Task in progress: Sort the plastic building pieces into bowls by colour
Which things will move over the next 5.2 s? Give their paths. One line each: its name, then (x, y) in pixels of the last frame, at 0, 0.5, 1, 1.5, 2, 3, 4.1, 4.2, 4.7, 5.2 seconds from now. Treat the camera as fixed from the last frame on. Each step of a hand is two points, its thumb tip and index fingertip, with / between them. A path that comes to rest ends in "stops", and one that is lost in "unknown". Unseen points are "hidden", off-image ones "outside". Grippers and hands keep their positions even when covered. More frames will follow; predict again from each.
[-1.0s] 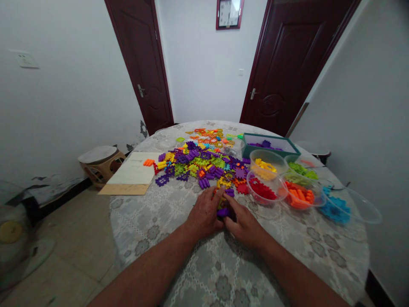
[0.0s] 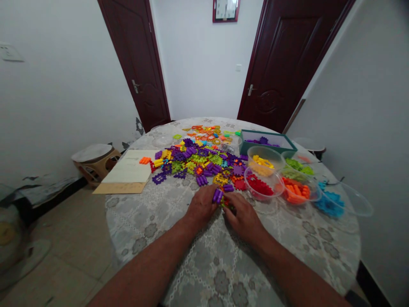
purple ridged block: (218, 197) (211, 179) (238, 198) (235, 198) (249, 186) hidden hidden hidden hidden hidden
grey gear piece: hidden hidden (232, 218) (226, 219) (216, 191) (221, 180) hidden hidden (223, 183) (227, 183)
lime green gear piece: hidden hidden hidden hidden hidden (216, 183) (218, 176) (219, 176) (263, 170) (278, 175)
left hand: (217, 200)/(220, 188) (221, 182)/(221, 181) (249, 206)/(247, 211) (243, 205)/(242, 209) (214, 178)/(221, 178) (226, 184)/(219, 175) (224, 181)/(218, 170) (225, 182)/(220, 171) (225, 181)/(221, 174) (227, 183)/(223, 175)
right hand: (227, 208)/(221, 196) (235, 201)/(230, 188) (245, 199)/(237, 192) (241, 200)/(235, 198) (255, 189)/(252, 186) (228, 184)/(223, 180) (224, 178)/(220, 177) (225, 182)/(221, 181) (269, 170)/(268, 170) (285, 173)/(285, 171)

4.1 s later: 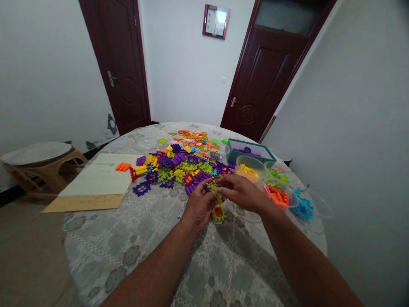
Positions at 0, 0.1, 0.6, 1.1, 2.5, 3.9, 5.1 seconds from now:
grey gear piece: hidden hidden (217, 193) (221, 194) (227, 156) hidden hidden
lime green gear piece: (213, 187) (215, 186) (255, 181) (267, 185) hidden hidden hidden
lime green square frame piece: (219, 215) (219, 215) (219, 215) (219, 215) (219, 215) (201, 219) hidden
orange building piece: hidden hidden hidden hidden (218, 190) (218, 190) (205, 195)
left hand: (220, 192)/(213, 180) (222, 193)/(214, 181) (220, 191)/(215, 184) (221, 193)/(216, 185) (216, 189)/(214, 187) (207, 225)/(202, 199) (207, 212)/(208, 186)
right hand: (220, 189)/(216, 188) (221, 192)/(217, 192) (261, 181)/(260, 180) (273, 183)/(272, 181) (233, 157)/(230, 155) (213, 216)/(203, 210) (212, 210)/(205, 204)

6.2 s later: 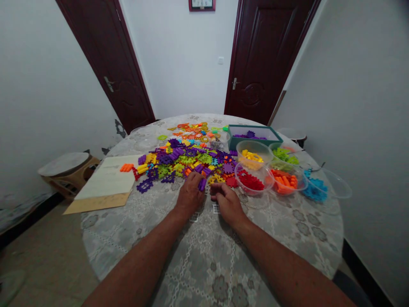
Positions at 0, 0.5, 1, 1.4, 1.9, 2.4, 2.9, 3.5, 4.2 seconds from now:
orange building piece: hidden hidden (199, 190) (203, 197) (205, 194) (206, 199) (206, 201) (205, 202) (206, 197)
purple ridged block: (202, 183) (181, 173) (193, 175) (200, 181) (200, 179) (204, 182) (204, 184) (205, 184) (246, 133)
grey gear piece: hidden (191, 178) (206, 180) (213, 191) (224, 174) (260, 176) (233, 149) hidden hidden
left hand: (203, 185)/(207, 182) (191, 176)/(186, 173) (205, 179)/(201, 174) (211, 186)/(210, 183) (211, 185)/(209, 180) (215, 190)/(214, 185) (215, 192)/(216, 187) (215, 186)/(216, 190) (206, 195)/(214, 186)
right hand: (216, 195)/(211, 188) (213, 197)/(208, 190) (219, 192)/(216, 178) (220, 190)/(213, 182) (234, 181)/(230, 181) (268, 182)/(266, 180) (242, 150)/(239, 151) (217, 159)/(213, 159) (248, 137)/(247, 135)

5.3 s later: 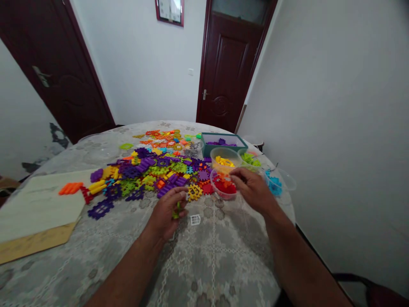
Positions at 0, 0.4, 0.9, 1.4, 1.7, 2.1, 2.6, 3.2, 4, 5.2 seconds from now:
lime green square frame piece: (177, 210) (182, 204) (187, 205) (204, 202) (241, 167) (248, 159) hidden hidden hidden hidden
orange building piece: (225, 178) (253, 179) hidden hidden hidden hidden hidden hidden hidden hidden
yellow gear piece: (194, 192) (194, 192) (194, 192) (194, 192) (194, 192) (194, 192) hidden hidden (187, 203) (188, 199)
left hand: (188, 196)/(187, 191) (186, 207)/(188, 190) (197, 202)/(197, 194) (199, 204)/(200, 193) (193, 197)/(193, 192) (199, 223)/(194, 193) (187, 208)/(175, 187) (194, 214)/(177, 187) (188, 210)/(183, 187) (187, 207)/(187, 186)
right hand: (234, 179)/(230, 179) (260, 173)/(257, 171) (217, 207)/(209, 197) (217, 203)/(212, 203) (248, 169)/(244, 167) (249, 167)/(244, 162) (189, 186)/(190, 175) (184, 181)/(190, 178) (186, 185)/(184, 184) (190, 185)/(187, 183)

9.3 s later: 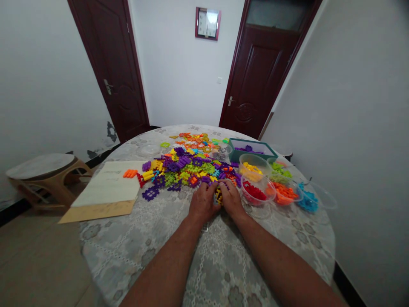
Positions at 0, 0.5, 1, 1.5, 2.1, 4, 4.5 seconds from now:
yellow gear piece: (219, 196) (219, 195) (220, 192) (217, 191) (213, 187) hidden hidden
left hand: (217, 203)/(218, 184) (217, 203)/(219, 183) (214, 200)/(216, 181) (209, 197)/(211, 178) (208, 193)/(208, 176) (203, 183)/(199, 180) (212, 190)/(209, 179)
right hand: (222, 183)/(218, 183) (224, 183)/(219, 182) (228, 180)/(223, 177) (227, 179)/(221, 181) (220, 181)/(220, 174) (230, 177)/(230, 171) (223, 182)/(223, 174)

